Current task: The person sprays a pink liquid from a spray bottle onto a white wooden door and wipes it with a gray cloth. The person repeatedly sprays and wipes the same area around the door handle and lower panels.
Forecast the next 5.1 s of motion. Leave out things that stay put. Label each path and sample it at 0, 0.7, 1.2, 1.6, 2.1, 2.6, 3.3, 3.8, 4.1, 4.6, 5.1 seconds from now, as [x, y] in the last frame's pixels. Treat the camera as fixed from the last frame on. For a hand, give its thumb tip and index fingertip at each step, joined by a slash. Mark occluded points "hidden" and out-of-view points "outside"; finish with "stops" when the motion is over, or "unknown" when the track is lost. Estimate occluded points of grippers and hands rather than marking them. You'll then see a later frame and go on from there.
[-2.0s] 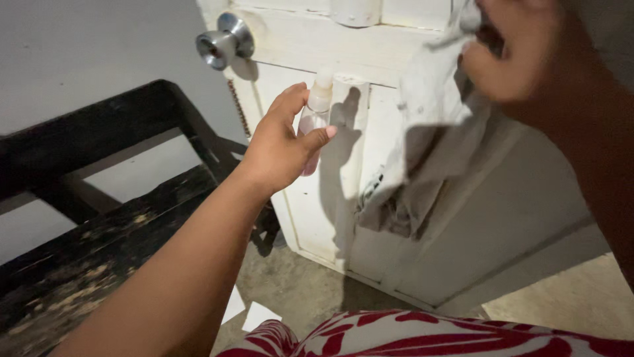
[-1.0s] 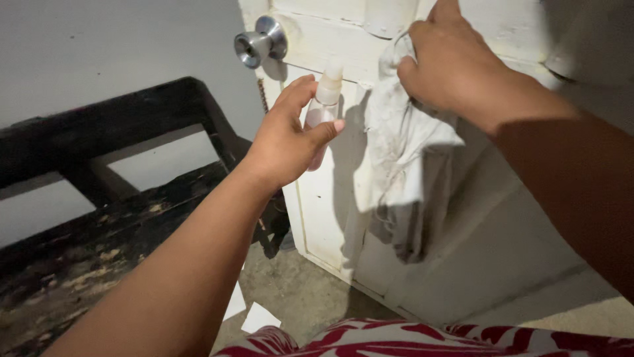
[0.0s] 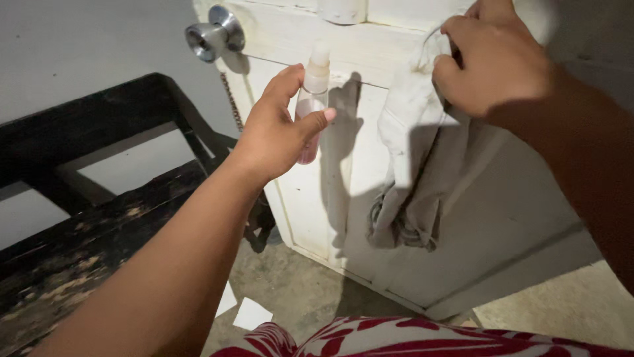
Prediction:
small spray bottle of pink liquid: [312, 107] [304, 111] [343, 105] [316, 101] [309, 95] [345, 95] [298, 100] [327, 85] [285, 55] [230, 76] [256, 85]
light gray cloth: [418, 147] [377, 140] [438, 149] [392, 140] [377, 131] [433, 151] [368, 127] [359, 145] [325, 123] [326, 142] [405, 138]
left hand: [330, 115]/[317, 75] [319, 118]/[309, 81] [358, 113]/[349, 74] [334, 108]/[324, 71] [326, 103]/[316, 69] [361, 104]/[353, 64] [319, 104]/[307, 66] [348, 81]/[338, 55] [306, 29]/[294, 13] [246, 62]/[234, 59] [272, 75]/[260, 44]
right hand: [445, 61]/[450, 29] [399, 55]/[396, 30] [463, 70]/[469, 32] [397, 65]/[403, 28] [393, 59]/[397, 23] [456, 76]/[465, 36] [370, 31]/[364, 18] [353, 30]/[341, 17] [332, 75]/[331, 37] [354, 91]/[366, 96] [407, 10]/[412, 15]

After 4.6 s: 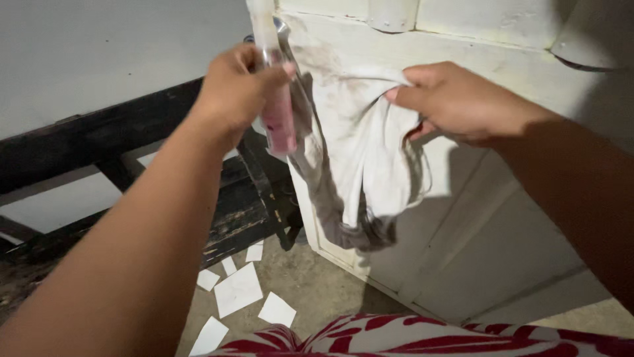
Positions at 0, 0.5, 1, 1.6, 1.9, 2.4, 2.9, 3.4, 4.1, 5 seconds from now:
small spray bottle of pink liquid: [274, 81] [297, 91] [298, 87] [334, 90] [334, 92] [334, 94] [335, 98] [307, 103] [319, 111] [284, 119]
light gray cloth: [359, 149] [439, 150] [400, 137] [421, 162] [415, 167] [402, 147] [451, 171] [389, 147] [440, 177] [369, 146]
left hand: [290, 69]/[279, 66] [313, 82]/[304, 53] [317, 82]/[308, 59] [355, 85]/[347, 54] [355, 87]/[346, 58] [354, 90]/[346, 62] [353, 95]/[345, 65] [325, 99]/[311, 68] [338, 106]/[327, 80] [302, 108]/[286, 78]
right hand: [390, 101]/[401, 107] [450, 25]/[455, 30] [422, 77]/[415, 46] [479, 83]/[457, 69] [458, 74]/[438, 61] [460, 85]/[457, 66] [499, 91]/[494, 73] [424, 78]/[423, 57] [471, 100]/[475, 83] [384, 49]/[380, 22]

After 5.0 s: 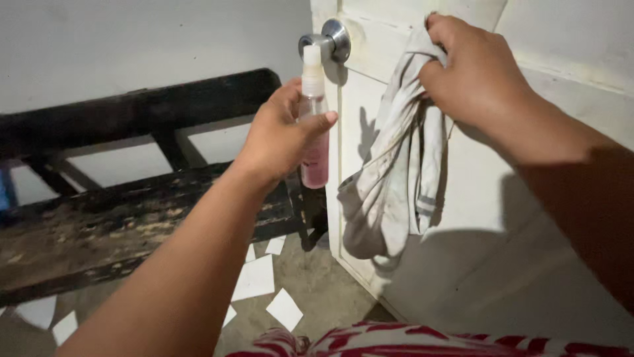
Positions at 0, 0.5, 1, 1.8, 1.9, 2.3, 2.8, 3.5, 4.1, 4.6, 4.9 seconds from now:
small spray bottle of pink liquid: [314, 119] [331, 89] [340, 81] [348, 86] [346, 89] [341, 98] [332, 102] [317, 117] [312, 123] [330, 134] [325, 142]
light gray cloth: [396, 159] [409, 149] [403, 133] [407, 136] [411, 142] [404, 140] [375, 143] [393, 182] [384, 215] [420, 207] [394, 216]
left hand: [333, 111]/[322, 78] [351, 88]/[342, 52] [359, 82]/[351, 50] [363, 87]/[356, 59] [364, 89]/[359, 62] [360, 96]/[353, 68] [348, 101]/[341, 75] [333, 114]/[328, 88] [328, 122]/[325, 99] [344, 131]/[342, 114] [341, 137]/[341, 119]
right hand: [428, 60]/[429, 32] [455, 71]/[449, 57] [430, 52]/[428, 30] [474, 66]/[464, 26] [471, 66]/[461, 25] [424, 65]/[417, 36] [433, 101]/[421, 75] [436, 120]/[411, 99] [420, 183]/[414, 172] [484, 156]/[475, 150] [440, 177]/[438, 165]

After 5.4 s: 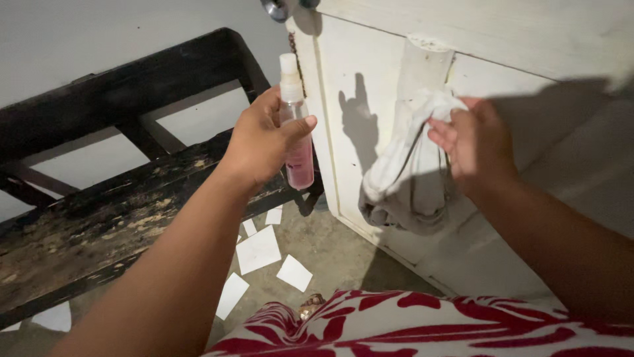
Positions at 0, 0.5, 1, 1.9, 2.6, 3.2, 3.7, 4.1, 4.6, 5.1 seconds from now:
small spray bottle of pink liquid: [295, 124] [295, 134] [301, 131] [324, 126] [400, 106] [359, 106] [345, 111] [342, 114] [354, 114] [373, 112]
light gray cloth: [410, 167] [407, 170] [406, 150] [397, 147] [391, 177] [413, 178] [423, 176] [430, 178] [420, 162] [433, 158]
left hand: [312, 120]/[304, 92] [312, 131]/[305, 103] [321, 127]/[313, 98] [342, 125]/[333, 106] [423, 118]/[427, 87] [385, 107]/[382, 77] [364, 113]/[363, 82] [361, 117]/[361, 93] [375, 118]/[376, 81] [394, 116]/[394, 70]
right hand: [455, 117]/[448, 108] [440, 126]/[434, 115] [456, 90]/[463, 79] [433, 88]/[435, 74] [434, 78]/[426, 71] [443, 145]/[437, 128] [437, 116]/[451, 129] [443, 121]/[453, 134] [440, 100]/[446, 123] [468, 101]/[471, 108]

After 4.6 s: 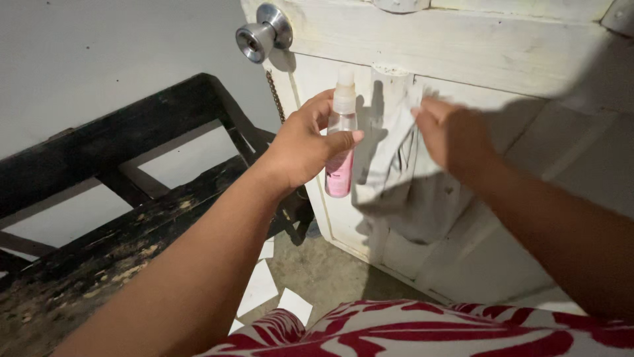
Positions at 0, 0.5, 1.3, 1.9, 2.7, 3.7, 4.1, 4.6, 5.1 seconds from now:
small spray bottle of pink liquid: [341, 135] [358, 131] [352, 146] [367, 148] [421, 138] [373, 165] [389, 155] [387, 158] [379, 157]
light gray cloth: [406, 174] [418, 168] [429, 178] [456, 182] [507, 213] [464, 189] [469, 171] [461, 215] [458, 169]
left hand: [359, 136]/[357, 104] [376, 133]/[371, 94] [371, 147]/[361, 111] [389, 148]/[383, 119] [443, 140]/[433, 113] [394, 160]/[376, 134] [413, 152]/[394, 127] [405, 154]/[387, 132] [400, 154]/[381, 131]
right hand: [417, 116]/[426, 136] [441, 115]/[445, 121] [457, 128]/[459, 122] [506, 136]/[497, 137] [561, 154]/[543, 166] [482, 129]/[470, 134] [489, 114]/[492, 126] [465, 168]/[467, 179] [479, 107]/[481, 115]

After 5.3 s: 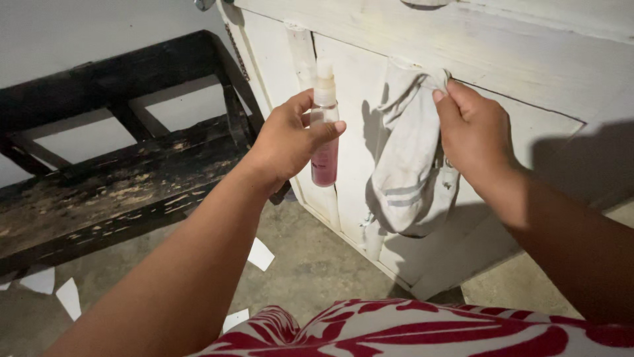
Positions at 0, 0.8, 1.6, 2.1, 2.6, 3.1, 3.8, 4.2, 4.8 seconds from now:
small spray bottle of pink liquid: [325, 126] [321, 124] [321, 125] [324, 123] [320, 122] [317, 119] [313, 122] [323, 120] [359, 117]
light gray cloth: [412, 154] [417, 153] [420, 180] [415, 160] [420, 173] [416, 167] [421, 156] [421, 163] [442, 138]
left hand: [343, 124]/[334, 100] [339, 124]/[326, 100] [338, 124]/[329, 100] [343, 125]/[333, 99] [339, 122]/[333, 97] [335, 119]/[326, 93] [331, 122]/[324, 96] [343, 121]/[331, 92] [378, 115]/[366, 87]
right hand: [436, 95]/[439, 102] [441, 95]/[438, 108] [442, 125]/[446, 142] [443, 106]/[446, 109] [444, 112]/[447, 118] [442, 112]/[446, 119] [448, 99]/[447, 110] [450, 108]/[453, 114] [483, 77]/[470, 83]

